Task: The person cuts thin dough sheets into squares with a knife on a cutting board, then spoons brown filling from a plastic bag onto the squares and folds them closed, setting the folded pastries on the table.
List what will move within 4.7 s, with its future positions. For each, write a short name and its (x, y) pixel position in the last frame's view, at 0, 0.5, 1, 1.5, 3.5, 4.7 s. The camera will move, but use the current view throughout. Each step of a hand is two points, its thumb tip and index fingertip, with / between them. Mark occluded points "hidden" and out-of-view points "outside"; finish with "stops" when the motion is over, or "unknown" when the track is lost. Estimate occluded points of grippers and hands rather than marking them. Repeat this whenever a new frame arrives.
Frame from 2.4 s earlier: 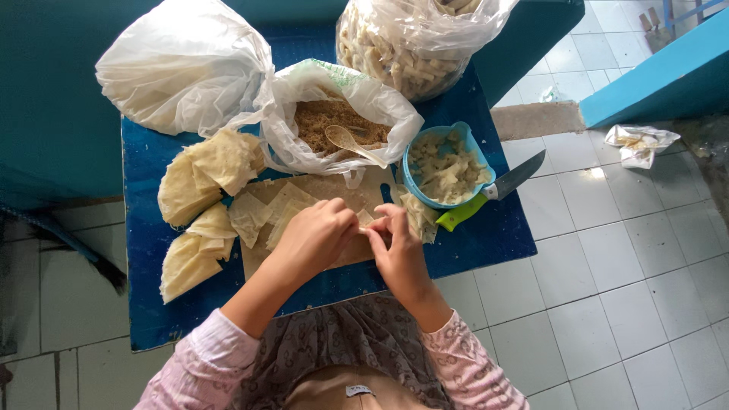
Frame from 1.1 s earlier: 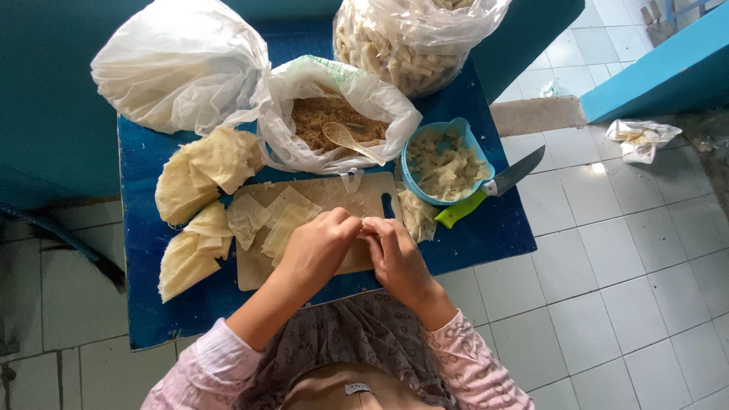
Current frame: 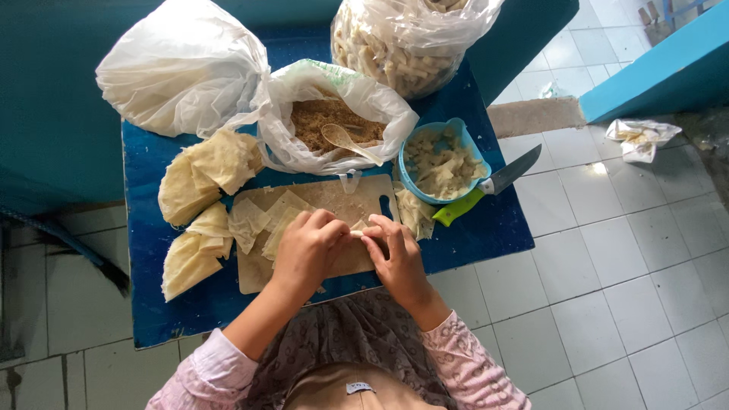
green-handled knife: (487, 187) (487, 187) (487, 187) (487, 187) (487, 187) (493, 213)
left hand: (346, 238)/(345, 233) (351, 232)/(341, 228) (347, 238)/(352, 228) (346, 237)/(349, 225) (181, 272)/(152, 256) (188, 279)/(165, 268)

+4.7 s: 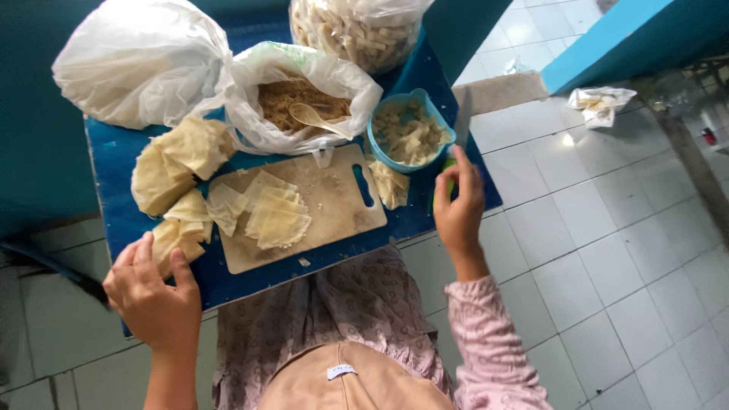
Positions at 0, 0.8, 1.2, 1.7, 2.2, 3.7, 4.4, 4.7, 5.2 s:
green-handled knife: (454, 154) (464, 172) (464, 172) (451, 147) (429, 96) stops
blue plastic bowl: (408, 132) (427, 136) (409, 123) (411, 121) (411, 121) (411, 121) (406, 123) (404, 112) (405, 115)
left hand: (176, 256)/(152, 246) (175, 253)/(151, 244) (178, 253)/(154, 245) (179, 248)/(156, 237) (270, 224)/(256, 218) (247, 236)/(241, 226) (250, 238)/(244, 229) stops
right hand: (442, 171)/(460, 144) (437, 102)/(438, 99) (441, 115)/(446, 114) (452, 182)/(477, 142) (394, 188)/(396, 177) (399, 170)/(419, 123) (399, 134)/(397, 115) (385, 140)/(393, 127) (414, 159)/(413, 138)

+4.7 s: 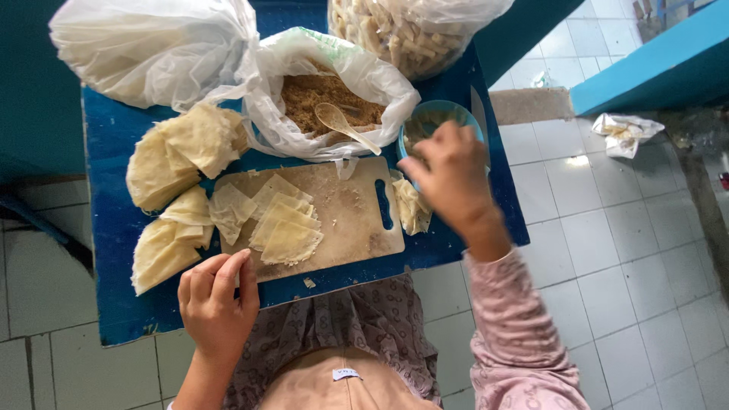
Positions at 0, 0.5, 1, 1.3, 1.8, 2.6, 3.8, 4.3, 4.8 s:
green-handled knife: (482, 137) (482, 137) (515, 181) (563, 202) (547, 169) (560, 211) (577, 219) (552, 245) (540, 275)
blue plastic bowl: (439, 137) (441, 145) (447, 153) (451, 149) (452, 143) (453, 150) stops
left hand: (247, 260)/(243, 251) (249, 260)/(245, 252) (404, 207)/(394, 179) (417, 171)/(411, 159) (415, 161)/(408, 143) (410, 152)/(407, 157) stops
right hand: (412, 165)/(422, 151) (442, 193)/(445, 171) (507, 199)/(528, 162) (552, 211)/(548, 182) (526, 180)/(507, 167) (548, 231)/(525, 203) (581, 239)/(539, 207) (547, 265)/(515, 232) (533, 297)/(513, 257)

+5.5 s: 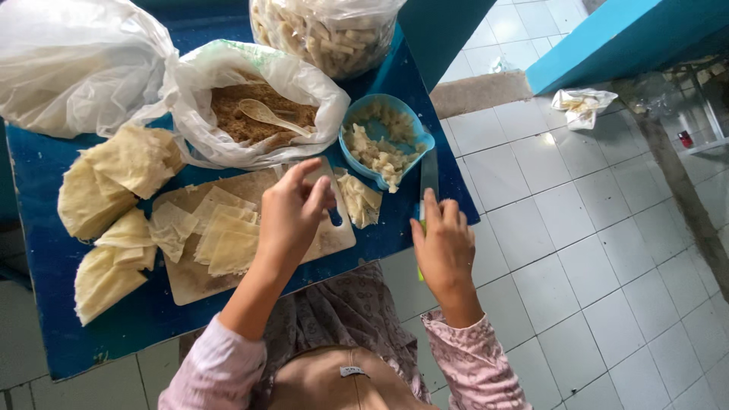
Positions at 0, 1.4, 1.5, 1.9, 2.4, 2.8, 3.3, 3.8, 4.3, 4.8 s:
left hand: (326, 181)/(322, 161) (226, 271)/(207, 241) (227, 271)/(208, 242) (228, 271)/(209, 242) (231, 273)/(210, 242) (230, 274)/(210, 243) (231, 273)/(212, 242) (225, 275)/(202, 247) (229, 274)/(210, 249) (207, 254)/(193, 225)
right hand: (415, 222)/(429, 190) (279, 228)/(229, 216) (279, 225)/(232, 215) (273, 216)/(213, 211) (278, 239)/(209, 226) (287, 238)/(219, 236) (274, 228)/(218, 222) (263, 234)/(212, 229) (267, 222)/(207, 214) (280, 205)/(216, 186)

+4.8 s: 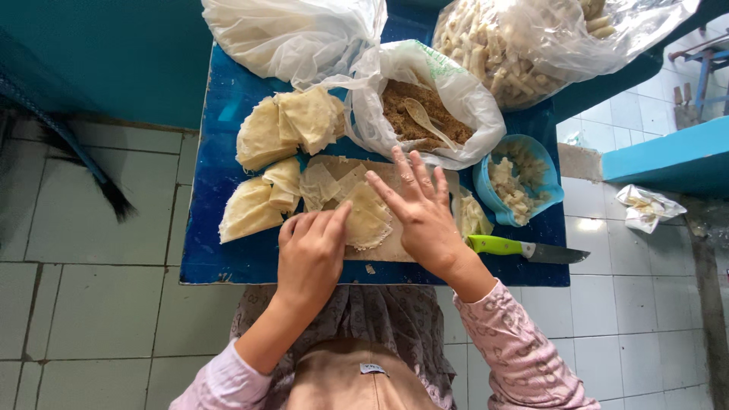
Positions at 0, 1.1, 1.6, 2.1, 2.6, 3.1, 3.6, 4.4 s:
left hand: (343, 233)/(345, 204) (343, 219)/(344, 202) (342, 216)/(343, 197) (337, 213)/(333, 190) (345, 211)/(338, 175) (350, 211)/(353, 178) (349, 202)/(336, 169) (343, 205)/(333, 170)
right hand: (410, 212)/(369, 176) (400, 184)/(356, 159) (393, 207)/(347, 177) (401, 228)/(352, 190) (398, 178)/(353, 151) (422, 191)/(404, 151) (395, 224)/(421, 163) (353, 239)/(352, 195)

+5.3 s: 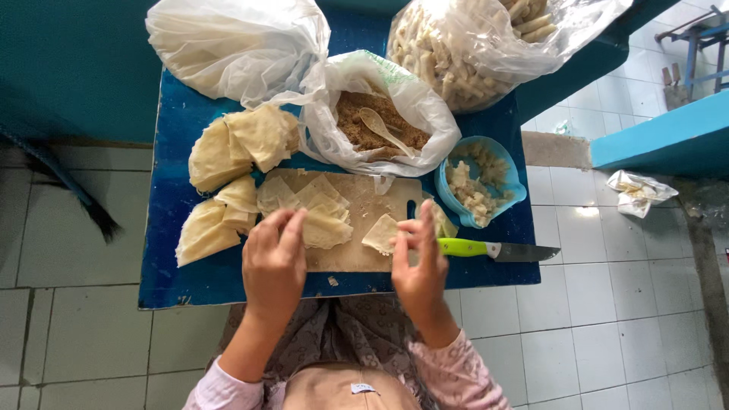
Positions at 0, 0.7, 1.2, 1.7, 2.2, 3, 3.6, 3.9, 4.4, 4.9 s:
translucent plastic spoon: (382, 128) (382, 130) (385, 119) (397, 126) (403, 137) (398, 256) (398, 253) (417, 169) (404, 119) (404, 119)
thin dough square: (383, 235) (392, 238) (384, 242) (378, 244) (378, 244) (377, 248) (377, 248) (381, 248) (377, 246) (373, 244)
left hand: (300, 232)/(301, 213) (378, 249)/(372, 243) (371, 246)/(367, 233) (366, 248)/(361, 229) (361, 249)/(359, 231) (361, 254)/(356, 236) (363, 253)/(359, 234) (370, 254)/(365, 239) (371, 254)/(365, 254) (370, 255)/(364, 247)
right hand: (400, 231)/(424, 201) (395, 154)/(406, 153) (409, 120)/(408, 114) (425, 124)/(420, 123) (434, 137)/(428, 137) (433, 269)/(429, 264) (434, 268)/(431, 262) (451, 199)/(451, 187) (394, 245)/(399, 214) (382, 247)/(392, 206)

